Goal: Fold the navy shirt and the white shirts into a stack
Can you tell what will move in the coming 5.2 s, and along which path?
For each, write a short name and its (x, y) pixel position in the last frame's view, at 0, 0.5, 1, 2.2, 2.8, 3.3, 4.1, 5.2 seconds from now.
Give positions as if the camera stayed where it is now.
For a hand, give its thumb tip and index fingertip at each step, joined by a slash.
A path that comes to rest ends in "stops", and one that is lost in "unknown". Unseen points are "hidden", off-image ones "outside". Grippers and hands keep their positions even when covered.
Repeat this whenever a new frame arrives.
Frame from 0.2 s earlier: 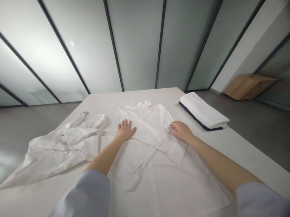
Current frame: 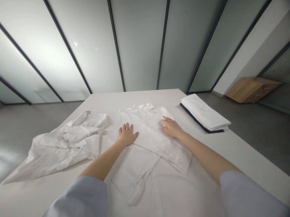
white collared shirt: (155, 156) (155, 164) (154, 167) (152, 163) (152, 154) (151, 137) (147, 128) (148, 127)
left hand: (137, 133)/(131, 125) (133, 119)/(131, 117) (136, 114)/(136, 113) (139, 120)/(134, 113) (152, 135)/(145, 125) (148, 123)/(145, 120) (140, 131)/(136, 124) (138, 132)/(136, 124)
right hand: (162, 127)/(160, 122) (159, 120)/(159, 118) (153, 112)/(152, 113) (147, 119)/(149, 114) (152, 119)/(152, 114) (152, 131)/(155, 123) (162, 132)/(162, 126) (168, 130)/(167, 130)

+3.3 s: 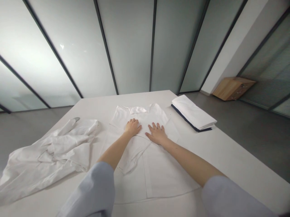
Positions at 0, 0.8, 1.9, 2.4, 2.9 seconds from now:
white collared shirt: (145, 140) (141, 131) stops
left hand: (141, 126)/(138, 123) (134, 135)/(130, 128) (132, 136)/(130, 128) (134, 136)/(133, 127) (136, 136)/(135, 130)
right hand: (146, 134)/(149, 126) (156, 135)/(156, 128) (161, 132)/(159, 133) (155, 139)/(152, 131) (155, 135)/(154, 130)

